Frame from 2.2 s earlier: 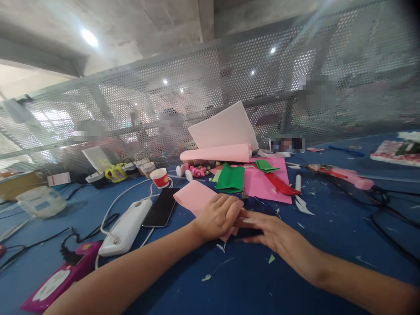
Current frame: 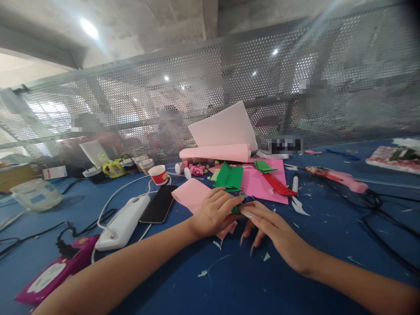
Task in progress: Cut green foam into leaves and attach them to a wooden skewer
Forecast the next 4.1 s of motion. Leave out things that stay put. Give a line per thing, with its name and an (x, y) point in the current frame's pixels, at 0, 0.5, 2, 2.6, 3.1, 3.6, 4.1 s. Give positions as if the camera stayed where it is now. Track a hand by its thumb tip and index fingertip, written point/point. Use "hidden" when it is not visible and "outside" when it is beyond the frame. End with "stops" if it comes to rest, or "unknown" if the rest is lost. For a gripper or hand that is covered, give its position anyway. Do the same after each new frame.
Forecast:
curled green ribbon strip: (236, 210) (235, 205) (244, 221) (254, 208) (266, 220) (265, 218) (265, 216)
left hand: (243, 218)/(245, 201) (242, 213)/(242, 196) (245, 228)/(254, 214) (264, 244)/(256, 194) (267, 251)/(269, 206) (281, 228)/(259, 218) (275, 230)/(256, 210)
right hand: (247, 212)/(232, 214) (250, 209)/(236, 205) (246, 218)/(256, 196) (251, 204)/(252, 196) (251, 209)/(249, 201) (259, 205)/(271, 185) (248, 201)/(253, 197)

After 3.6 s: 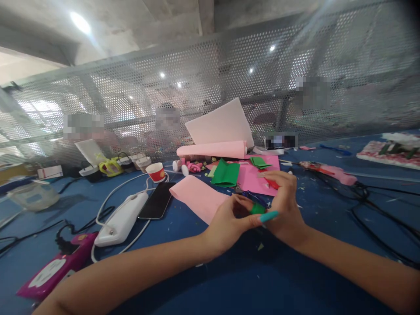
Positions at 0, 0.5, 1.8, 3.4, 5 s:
curled green ribbon strip: (258, 210) (259, 208) (258, 208) (257, 213) (260, 218)
left hand: (273, 218)/(253, 211) (267, 221)/(250, 203) (266, 220)/(244, 189) (260, 218)/(258, 195) (254, 216)/(264, 198)
right hand: (253, 198)/(263, 178) (242, 194)/(248, 191) (249, 200)/(264, 184) (248, 202)/(263, 182) unknown

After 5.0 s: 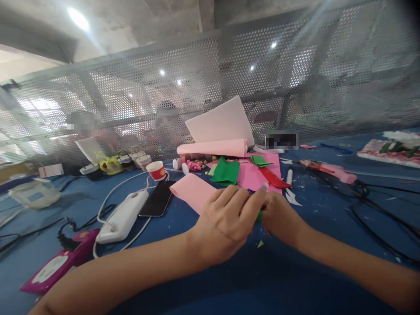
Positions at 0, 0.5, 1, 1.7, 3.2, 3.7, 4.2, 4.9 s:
curled green ribbon strip: (259, 216) (250, 225) (254, 227) hidden hidden hidden hidden hidden
left hand: (253, 214)/(263, 196) (251, 236)/(251, 224) (261, 247)/(261, 232) (241, 226)/(250, 233) (224, 187)/(227, 188) (220, 186)/(222, 189) (221, 188)/(222, 188) (224, 189)/(225, 190)

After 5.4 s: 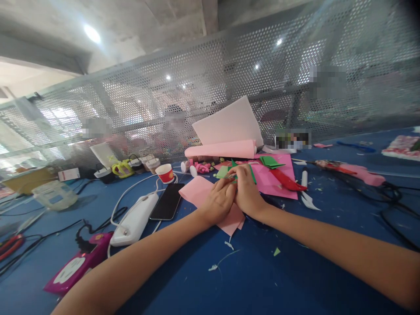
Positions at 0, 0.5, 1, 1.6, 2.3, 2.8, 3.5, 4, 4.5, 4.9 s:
right hand: (236, 187)/(229, 177) (238, 184)/(229, 176) (239, 185)/(233, 177) (228, 191)/(227, 185) (229, 192)/(236, 191) (224, 191)/(231, 193) (228, 191)/(232, 185) (242, 184)/(237, 166) (239, 176)/(229, 167) (242, 181)/(233, 168)

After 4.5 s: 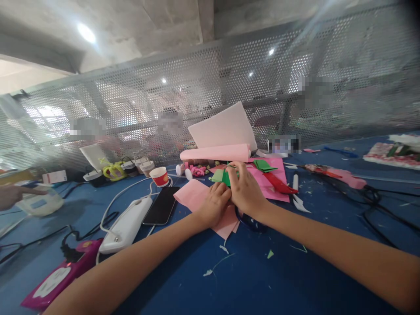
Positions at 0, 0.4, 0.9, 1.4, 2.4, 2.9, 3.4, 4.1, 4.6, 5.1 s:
left hand: (233, 199)/(233, 199) (234, 198)/(233, 198) (227, 197)/(230, 200) (224, 200)/(231, 201) (227, 197)/(232, 195) (221, 200)/(230, 201) (230, 198)/(232, 194) (233, 198)/(234, 188) (229, 197)/(233, 188) (230, 195)/(233, 186)
right hand: (234, 180)/(225, 171) (237, 184)/(229, 171) (233, 189)/(222, 185) (230, 190)/(222, 189) (227, 196)/(223, 187) (226, 198)/(222, 189) (228, 195)/(225, 187) (227, 194)/(227, 188) stops

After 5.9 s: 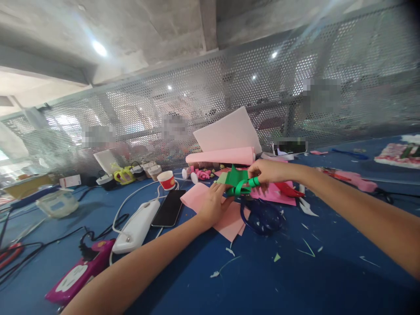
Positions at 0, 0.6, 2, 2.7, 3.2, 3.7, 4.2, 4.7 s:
curled green ribbon strip: (241, 186) (231, 182) (227, 188) (231, 183) (229, 180) (228, 183) (227, 183) (230, 177)
left hand: (233, 197)/(233, 190) (230, 192)/(227, 187) (234, 195)/(230, 183) (235, 194)/(233, 189) (223, 185)/(232, 195) (233, 191)/(230, 182) (233, 192)/(227, 181) (226, 186)/(227, 180)
right hand: (246, 190)/(254, 186) (240, 183)/(241, 179) (226, 198)/(230, 198) (232, 173)/(239, 177) (241, 177)/(244, 178) (235, 182)/(236, 184) (234, 182)/(241, 183) (238, 173)/(244, 173)

